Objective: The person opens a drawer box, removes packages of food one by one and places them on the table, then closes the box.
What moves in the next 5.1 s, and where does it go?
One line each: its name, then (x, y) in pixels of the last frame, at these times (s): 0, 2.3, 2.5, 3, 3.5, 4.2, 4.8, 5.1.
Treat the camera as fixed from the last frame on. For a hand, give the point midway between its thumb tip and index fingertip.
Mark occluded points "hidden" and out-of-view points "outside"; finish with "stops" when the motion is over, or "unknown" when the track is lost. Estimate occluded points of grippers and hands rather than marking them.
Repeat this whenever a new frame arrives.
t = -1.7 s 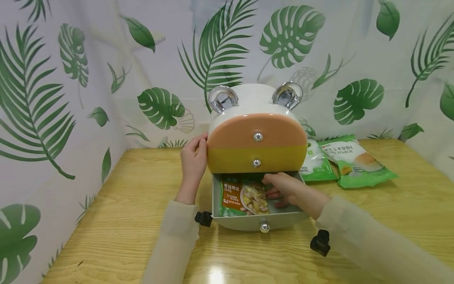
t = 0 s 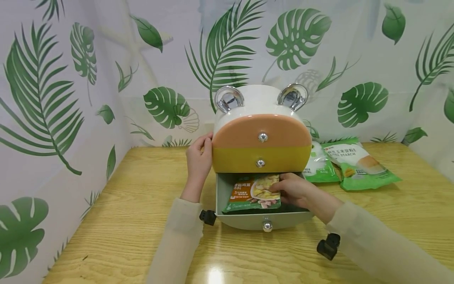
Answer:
green and orange seasoning packet: (254, 194) hidden hidden (335, 213) stops

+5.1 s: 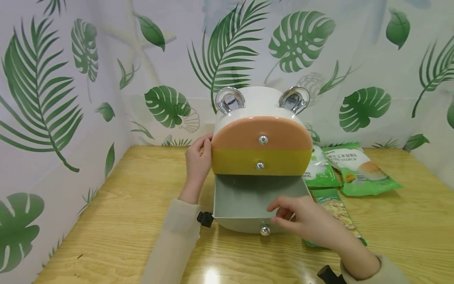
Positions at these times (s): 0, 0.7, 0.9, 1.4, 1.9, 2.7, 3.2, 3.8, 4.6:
grey-green drawer with silver knob: (262, 209) (264, 209) (264, 209) (262, 206) (260, 200) (260, 197) (260, 194) (258, 190) (257, 186)
right hand: (272, 212) (264, 233) (262, 233) (259, 227) (258, 218) (258, 212) (258, 203) (257, 196) (258, 191)

